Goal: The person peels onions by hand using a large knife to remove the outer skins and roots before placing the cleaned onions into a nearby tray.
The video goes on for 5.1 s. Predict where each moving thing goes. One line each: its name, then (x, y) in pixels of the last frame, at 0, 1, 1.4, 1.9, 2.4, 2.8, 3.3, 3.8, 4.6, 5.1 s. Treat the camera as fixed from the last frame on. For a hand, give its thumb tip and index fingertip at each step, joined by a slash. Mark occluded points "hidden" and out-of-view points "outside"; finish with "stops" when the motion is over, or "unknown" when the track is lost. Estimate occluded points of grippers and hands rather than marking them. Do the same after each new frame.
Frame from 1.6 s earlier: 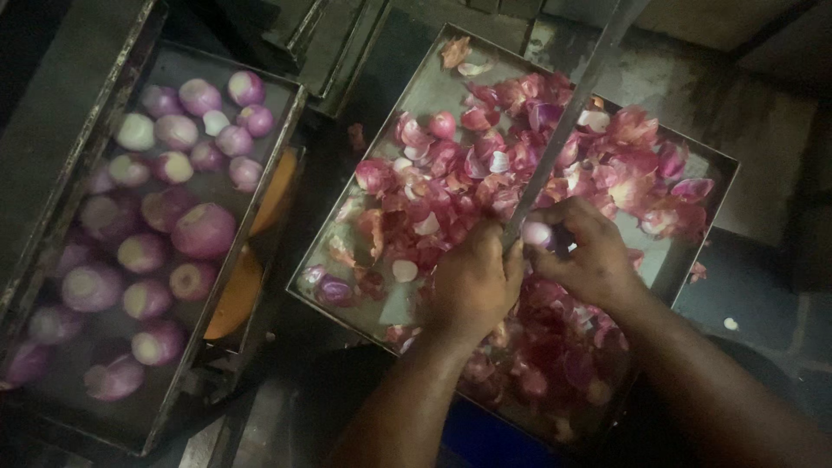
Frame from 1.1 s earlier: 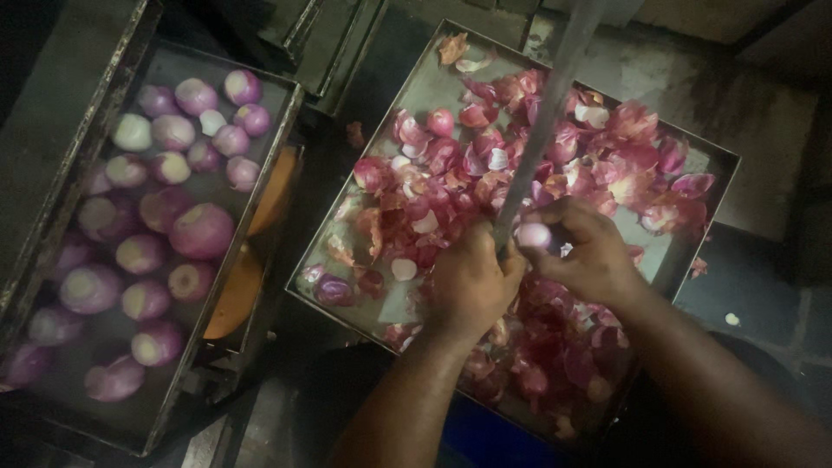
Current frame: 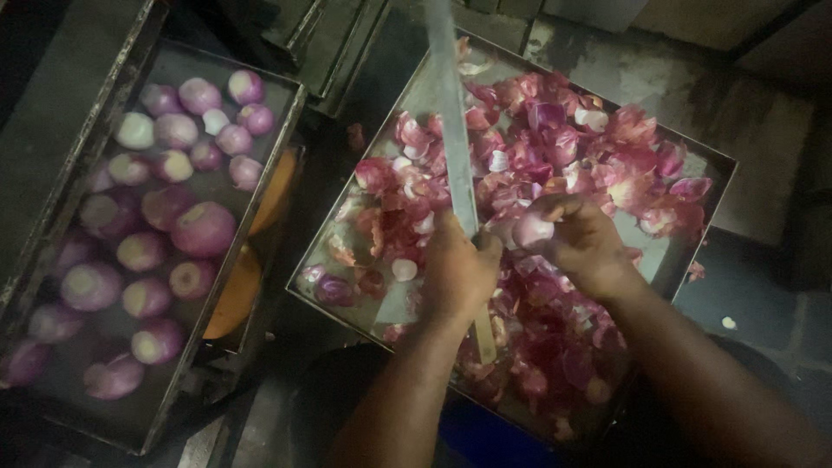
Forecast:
long knife with wooden handle: (460, 182) (443, 179) (475, 177) (519, 233) (615, 331) (622, 380) (601, 382) (611, 362) (507, 325) (536, 267)
small red onion: (533, 230) (568, 195) (551, 201) (595, 273) (633, 322) (658, 310) (631, 303) (580, 327) (571, 313) (544, 299)
left hand: (495, 233)/(466, 215) (489, 214)/(467, 212) (500, 226)/(475, 216) (514, 258)/(506, 253) (598, 382)/(573, 385) (610, 426)/(581, 417) (599, 416)/(592, 426) (605, 402)/(593, 407) (563, 372)/(523, 336) (564, 343)/(538, 308)
right hand: (540, 250)/(544, 218) (584, 192)/(565, 174) (553, 203)/(551, 178) (634, 235)/(578, 281) (658, 283)/(616, 285) (680, 278)/(642, 279) (643, 277)/(604, 279) (589, 317)/(573, 323) (558, 320)/(554, 294) (564, 291)/(552, 274)

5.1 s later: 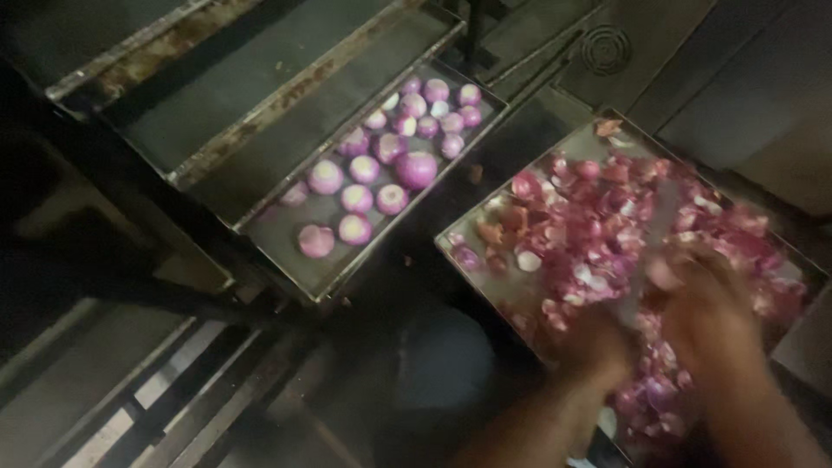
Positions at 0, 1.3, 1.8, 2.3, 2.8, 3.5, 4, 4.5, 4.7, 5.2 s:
long knife with wooden handle: (640, 279) (581, 245) (561, 235) (561, 230) (619, 227) (643, 260) (699, 276) (703, 292) (712, 324) (617, 228)
small red onion: hidden hidden hidden (688, 302) (692, 295) (691, 304) (699, 314) (664, 322) (687, 301) (649, 314)
left hand: (652, 339)/(629, 317) (599, 281)/(584, 281) (574, 258)/(568, 253) (579, 266)/(565, 259) (625, 289)/(613, 279) (645, 301)/(629, 309) (675, 334)/(677, 340) (675, 354)/(671, 351) (685, 376)/(676, 379) (650, 314)/(616, 290)
right hand: (684, 265)/(675, 256) (618, 345)/(621, 322) (577, 376)/(580, 361) (677, 302)/(673, 296) (676, 294)/(686, 274) (716, 284)/(673, 290) (722, 285)/(683, 286) (694, 300)/(668, 298) (709, 290)/(677, 288) (658, 302)/(643, 287)

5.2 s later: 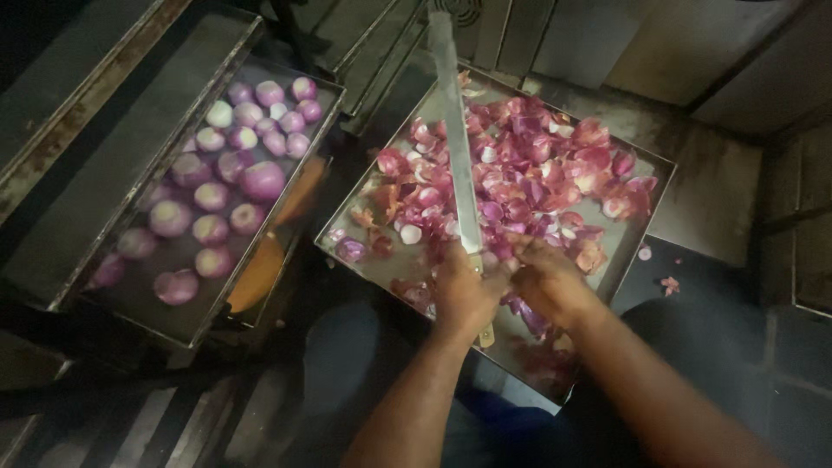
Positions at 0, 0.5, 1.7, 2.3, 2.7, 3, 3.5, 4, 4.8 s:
long knife with wooden handle: (463, 189) (479, 203) (527, 235) (510, 186) (494, 188) (521, 200) (520, 204) (456, 193) (500, 199)
small red onion: (517, 260) (536, 237) (542, 220) (524, 251) (518, 248) (524, 248) (522, 252) (527, 246) (539, 232)
left hand: (511, 262)/(483, 247) (512, 262)/(486, 254) (531, 298)/(503, 273) (507, 258)/(503, 238) (491, 251)/(482, 255) (503, 259)/(493, 262) (507, 264)/(491, 251) (478, 243)/(459, 243) (495, 254)/(490, 238)
right hand: (520, 247)/(508, 235) (555, 216)/(537, 214) (530, 235)/(546, 208) (525, 250)/(510, 228) (526, 248)/(514, 228) (531, 244)/(517, 227) (527, 257)/(521, 234) (541, 254)/(524, 223) (557, 242)/(542, 221)

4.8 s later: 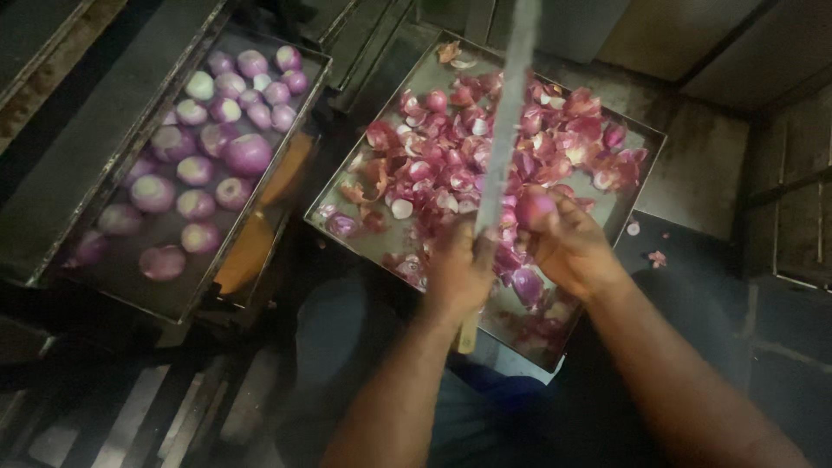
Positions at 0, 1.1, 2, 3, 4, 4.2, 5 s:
long knife with wooden handle: (497, 175) (460, 167) (503, 162) (510, 167) (485, 166) (441, 168) (546, 223)
small red onion: (536, 209) (522, 216) (531, 212) (520, 220) (510, 223) (525, 219) (570, 216)
left hand: (491, 232)/(485, 216) (482, 226)/(460, 218) (494, 226)/(486, 221) (498, 233)/(486, 226) (495, 231)/(475, 226) (472, 221)/(456, 217) (537, 258)/(529, 271)
right hand: (554, 219)/(539, 198) (536, 225)/(523, 194) (540, 220)/(543, 193) (516, 242)/(525, 207) (512, 238)/(516, 207) (551, 207)/(535, 199) (575, 192)/(553, 192)

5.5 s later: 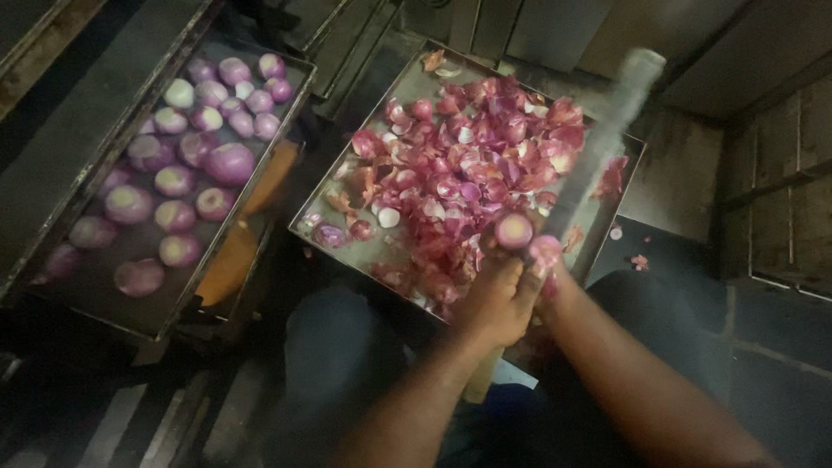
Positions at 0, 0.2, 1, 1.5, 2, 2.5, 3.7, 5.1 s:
long knife with wooden handle: (556, 227) hidden hidden hidden (424, 217) (437, 220) (506, 191) (558, 245)
small red onion: (514, 233) (518, 218) (337, 207) hidden hidden hidden hidden hidden
small red onion: hidden hidden hidden hidden hidden hidden (551, 213) (605, 202)
left hand: (544, 265)/(538, 257) (477, 247)/(466, 232) (468, 238)/(460, 223) (454, 230)/(442, 217) (440, 228)/(433, 221) (451, 235)/(444, 226) (497, 251)/(489, 260) (543, 283)/(535, 306)
right hand: (516, 232)/(497, 229) (540, 195)/(522, 201) (334, 210)/(325, 199) (271, 206)/(261, 198) (520, 162)/(521, 151) (545, 144)/(542, 148) (572, 200)/(554, 189) (614, 175)/(591, 176)

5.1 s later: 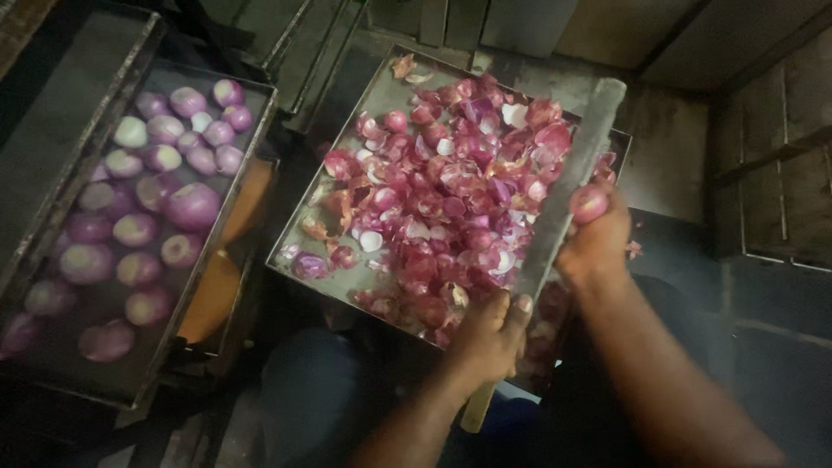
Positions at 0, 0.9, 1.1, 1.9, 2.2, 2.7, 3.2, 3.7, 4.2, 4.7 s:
long knife with wooden handle: (543, 254) (529, 230) (492, 209) (489, 213) (498, 219) (498, 227) (524, 246) (544, 253) (430, 225) (480, 233)
small red onion: (589, 204) (502, 245) (511, 231) (513, 236) (520, 234) (524, 233) (537, 223) (519, 230) (506, 209) (505, 212)
left hand: (531, 296)/(525, 318) (521, 277)/(520, 299) (500, 266)/(491, 265) (480, 260)/(491, 276) (487, 265)/(500, 273) (495, 270)/(498, 276) (519, 280)/(517, 287) (528, 288)/(527, 289) (431, 259)/(422, 251) (485, 284)/(474, 265)
right hand: (596, 174)/(572, 178) (508, 230)/(497, 230) (522, 205)/(494, 209) (524, 191)/(489, 215) (530, 196)/(503, 220) (531, 198)/(505, 213) (535, 203)/(519, 207) (529, 216)/(505, 221) (501, 217)/(503, 187) (499, 227)/(505, 199)

